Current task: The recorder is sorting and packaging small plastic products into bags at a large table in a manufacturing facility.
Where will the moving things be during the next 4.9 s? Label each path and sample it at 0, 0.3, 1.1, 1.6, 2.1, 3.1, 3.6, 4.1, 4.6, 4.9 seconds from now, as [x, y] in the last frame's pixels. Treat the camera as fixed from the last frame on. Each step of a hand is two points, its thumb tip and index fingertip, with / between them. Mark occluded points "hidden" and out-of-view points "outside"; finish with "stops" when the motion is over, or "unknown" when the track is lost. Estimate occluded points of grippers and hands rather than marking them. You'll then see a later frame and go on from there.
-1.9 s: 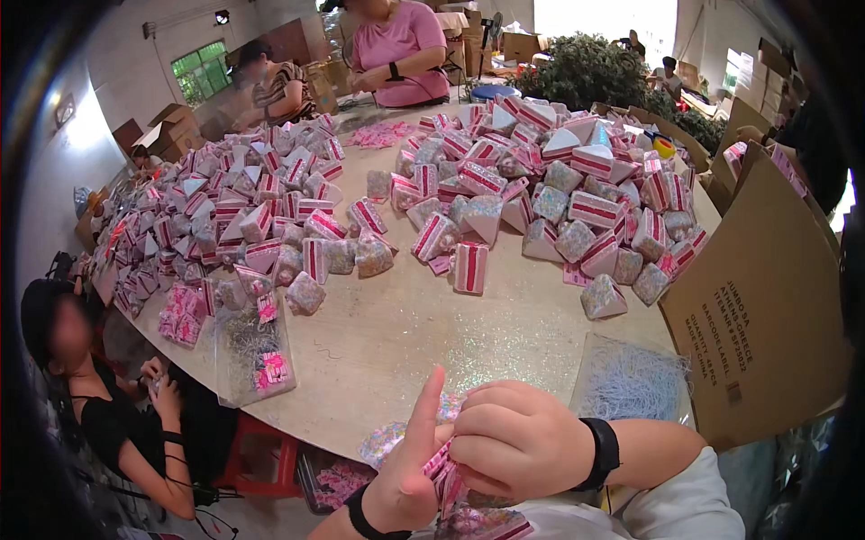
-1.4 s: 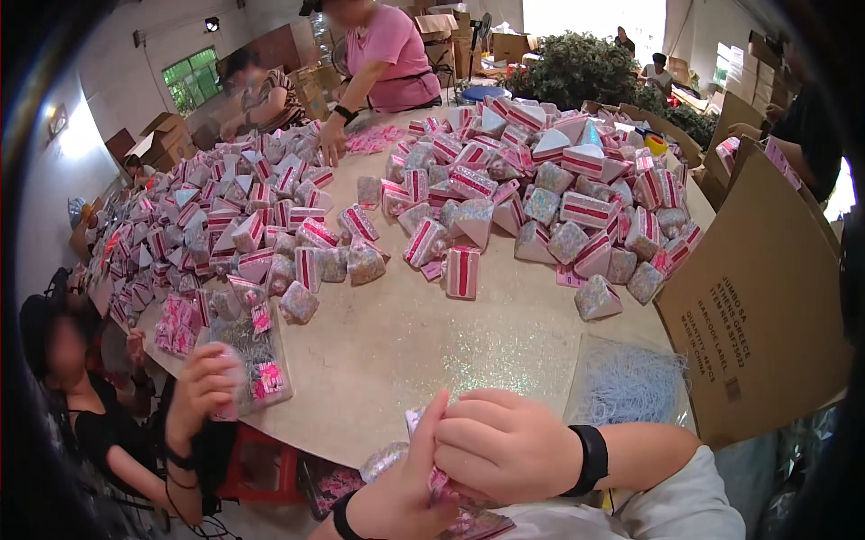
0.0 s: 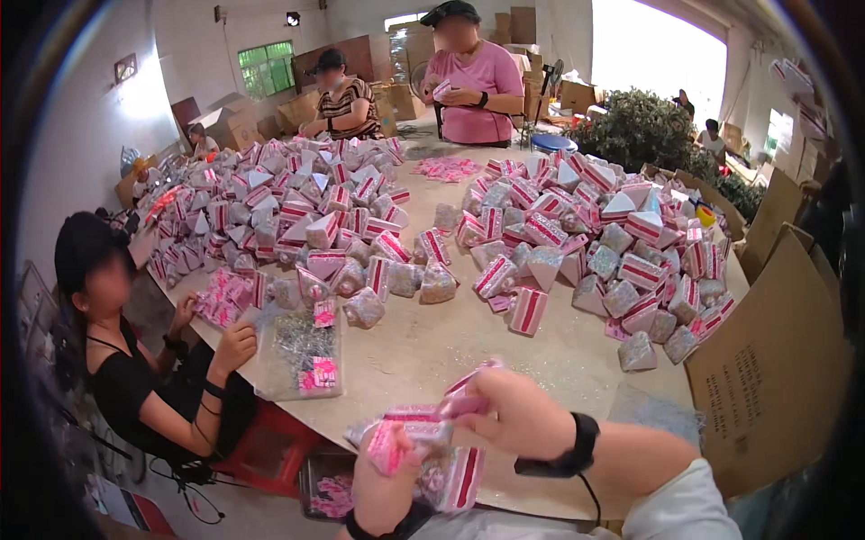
bunch of cake-slice ornaments with pink tags: [426, 456] [506, 422] [556, 472] [564, 472] [526, 472] [526, 418] [513, 406] [506, 407] [543, 447] [540, 452]
thin white string: hidden hidden hidden hidden [643, 421] [682, 382] [667, 398] [675, 375] [574, 413] [576, 439]
left hand: [423, 449]/[404, 426] [513, 450]/[487, 402] [552, 471]/[561, 452] [559, 491]/[576, 461] [502, 469]/[513, 473] [499, 378]/[510, 394] [478, 356]/[494, 372] [471, 355]/[488, 365] [539, 416]/[553, 421] [541, 425]/[552, 428]
right hand: [464, 421]/[470, 401] [494, 469]/[495, 418] [565, 451]/[560, 424] [572, 468]/[575, 451] [641, 420]/[637, 408] [685, 376]/[685, 370] [676, 399]/[675, 398] [684, 378]/[683, 381] [590, 413]/[582, 409] [584, 420]/[571, 417]

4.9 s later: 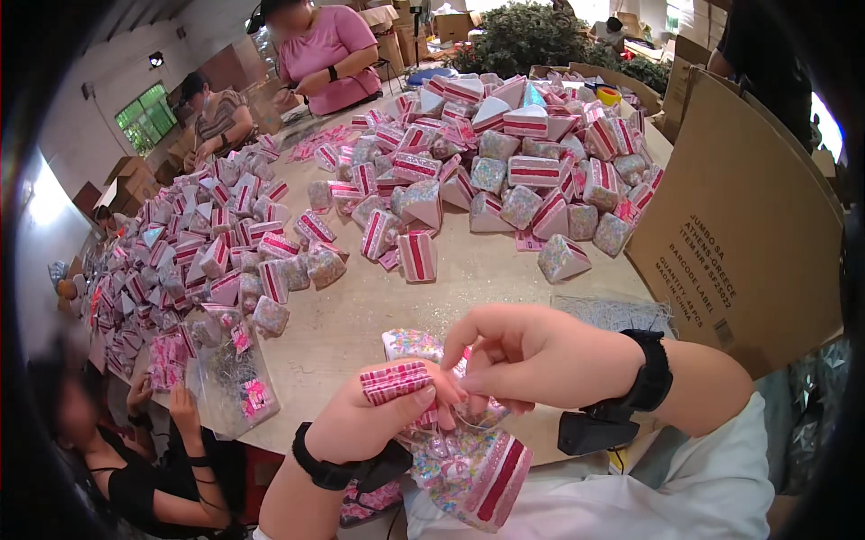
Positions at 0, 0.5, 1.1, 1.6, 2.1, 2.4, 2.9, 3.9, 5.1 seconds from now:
bunch of cake-slice ornaments with pink tags: [443, 425] [444, 429] [460, 422] [461, 418] [460, 414] [463, 407] [462, 407] [466, 411] [477, 413]
thin white string: [466, 409] [453, 391] [464, 367] [450, 391] [482, 407] [480, 406] [482, 412] [481, 400] hidden
left hand: [431, 395]/[451, 392] [432, 399]/[451, 404] [449, 388]/[462, 389] [462, 404]/[472, 383] [480, 418]/[486, 395] [483, 413]/[483, 397] [472, 402]/[480, 390] [481, 405]/[491, 388] [498, 451]/[499, 389]
right hand: [467, 384]/[453, 382] [472, 380]/[457, 372] [471, 373]/[470, 373] [456, 395]/[465, 393] [480, 414]/[480, 411] [487, 420]/[486, 412] [493, 421]/[488, 412] [489, 403]/[468, 348] [501, 429]/[491, 415]

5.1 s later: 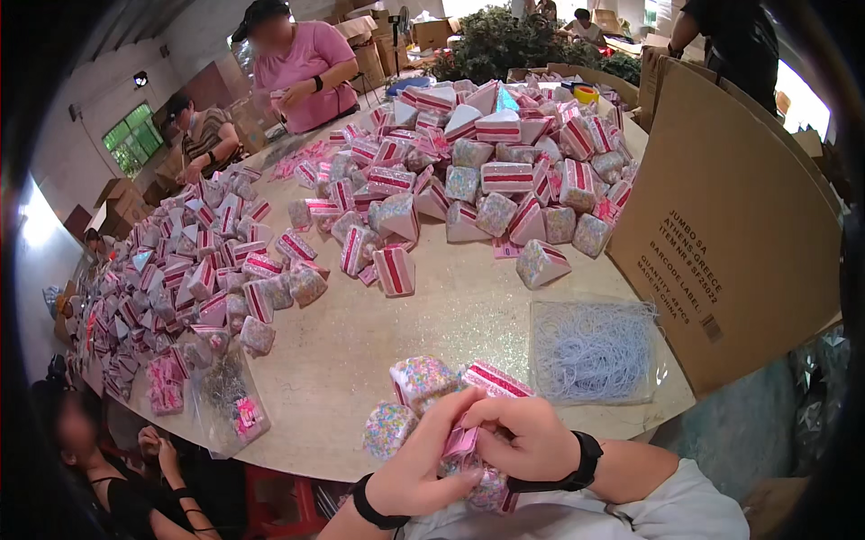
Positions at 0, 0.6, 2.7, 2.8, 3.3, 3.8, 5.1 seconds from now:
bunch of cake-slice ornaments with pink tags: [453, 425] [452, 427] [452, 428] [451, 428] [451, 427] [462, 418] [468, 414]
thin white string: hidden hidden [483, 431] [483, 428] [425, 447] [457, 435] [458, 439]
left hand: [477, 461]/[474, 400] [446, 441]/[446, 422] [450, 459]/[452, 455] [448, 462]/[447, 461] [415, 465]/[399, 455] [460, 445]/[443, 442] [459, 457]/[434, 427]
right hand: [479, 440]/[467, 426] [467, 433]/[458, 424] [534, 393]/[520, 382] [536, 377]/[524, 372] [477, 419]/[469, 419] [457, 455]/[457, 446] [475, 460]/[471, 448]

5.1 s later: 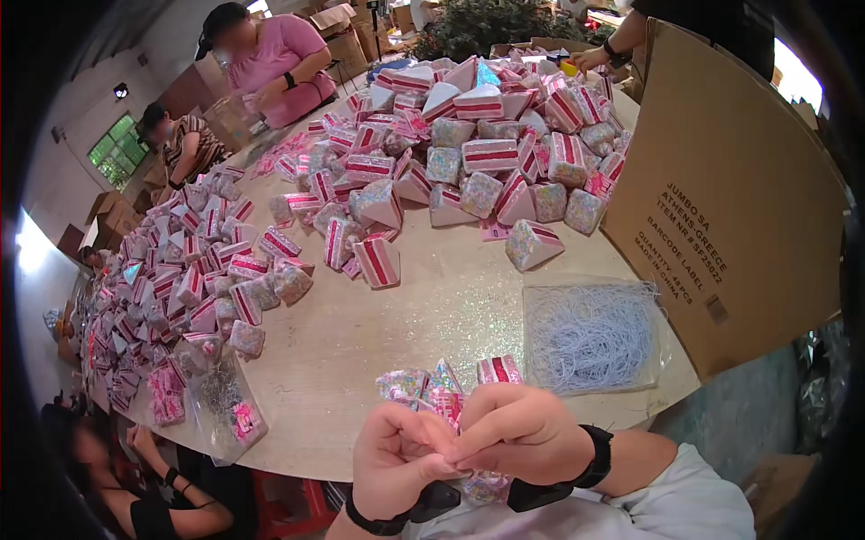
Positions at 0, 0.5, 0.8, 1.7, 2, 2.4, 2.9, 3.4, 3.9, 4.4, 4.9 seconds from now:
bunch of cake-slice ornaments with pink tags: [453, 418] [443, 448] [410, 382] [415, 389] [433, 367] [435, 375] [391, 358] [396, 362] [406, 372] [399, 370] [392, 372]
thin white string: [443, 445] hidden hidden [422, 439] [459, 432] [454, 441] [429, 421] [445, 428] [438, 437] [391, 431] [369, 467]
glittery cake-slice ornament with pink tag: hidden hidden hidden [373, 355] [360, 306] stops
left hand: [446, 463]/[418, 432] [386, 491]/[416, 472] [346, 419]/[303, 303] [392, 421]/[419, 420] [449, 416]/[468, 413] [440, 428]/[470, 424] [405, 398]/[412, 400] [425, 406]/[429, 409] [438, 431]/[448, 420] [404, 438]/[403, 428] [373, 505]/[357, 495]
right hand: [462, 468]/[457, 456] [692, 257]/[691, 265] [530, 317]/[527, 324] [471, 485]/[453, 479] [482, 471]/[468, 462] [477, 463]/[466, 457] [479, 463]/[473, 460] [468, 453]/[463, 448] [458, 445]/[452, 443] [421, 448]/[395, 432] [403, 426]/[392, 417]

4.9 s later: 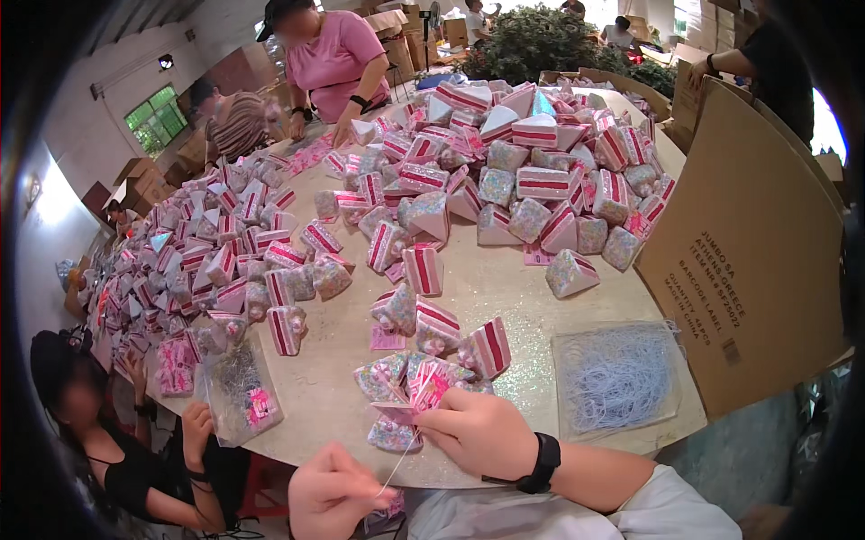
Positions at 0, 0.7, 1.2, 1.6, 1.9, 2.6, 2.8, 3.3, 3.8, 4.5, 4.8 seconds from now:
bunch of cake-slice ornaments with pink tags: [432, 378] [465, 455] outside [753, 119] hidden hidden hidden hidden hidden hidden hidden
glittery cake-slice ornament with pink tag: [395, 310] [395, 310] [395, 310] [395, 310] [395, 310] [395, 310] [395, 310] [396, 310] [377, 393] [354, 445] [360, 445]
left hand: [397, 504]/[383, 494] [370, 483]/[372, 470] [354, 473]/[363, 460] [369, 477]/[374, 456] [379, 482]/[383, 464] [395, 498]/[398, 479] [391, 477]/[388, 453] [433, 441]/[432, 409] [339, 402]/[367, 383] [357, 458]/[340, 428] [372, 460]/[332, 425]
right hand: [433, 432]/[423, 421] [428, 408]/[428, 398] unknown

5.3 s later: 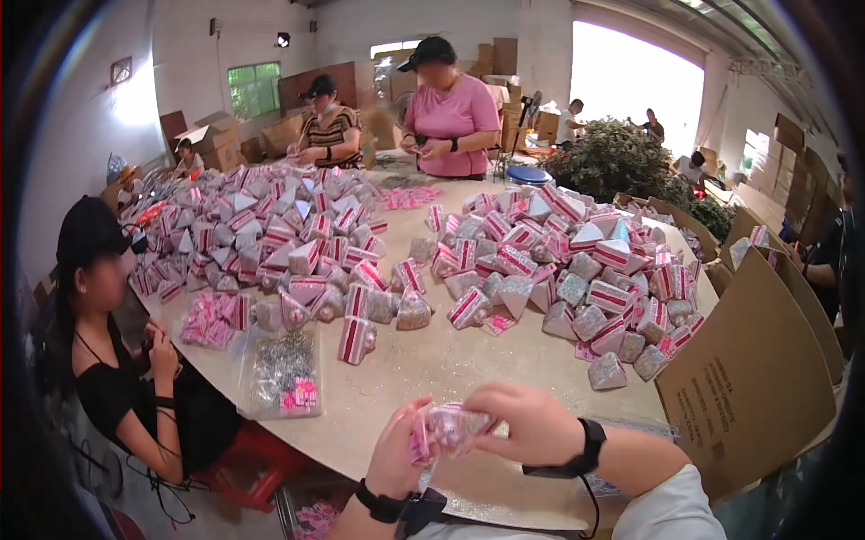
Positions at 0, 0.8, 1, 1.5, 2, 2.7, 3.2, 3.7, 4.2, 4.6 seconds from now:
glittery cake-slice ornament with pink tag: [427, 437] [446, 449] [440, 448] [484, 426] [476, 416] stops
glittery cake-slice ornament with pink tag: [462, 425] [476, 506] [471, 518] [478, 510] [521, 447] stops
left hand: [404, 413]/[424, 404] [438, 445]/[445, 418] [436, 428]/[433, 410] [494, 418]/[488, 388] [452, 471]/[447, 435] outside/[417, 537] [474, 489]/[478, 477] [477, 489]/[479, 478] [474, 491]/[477, 479] [453, 511]/[459, 498]
right hand: [475, 442]/[471, 408] [459, 471]/[453, 447] [469, 501]/[458, 468] [489, 516]/[476, 488] outside outside/[544, 521] [537, 535]/[534, 515] [539, 532]/[538, 515] outside/[547, 528] outside/[559, 536]

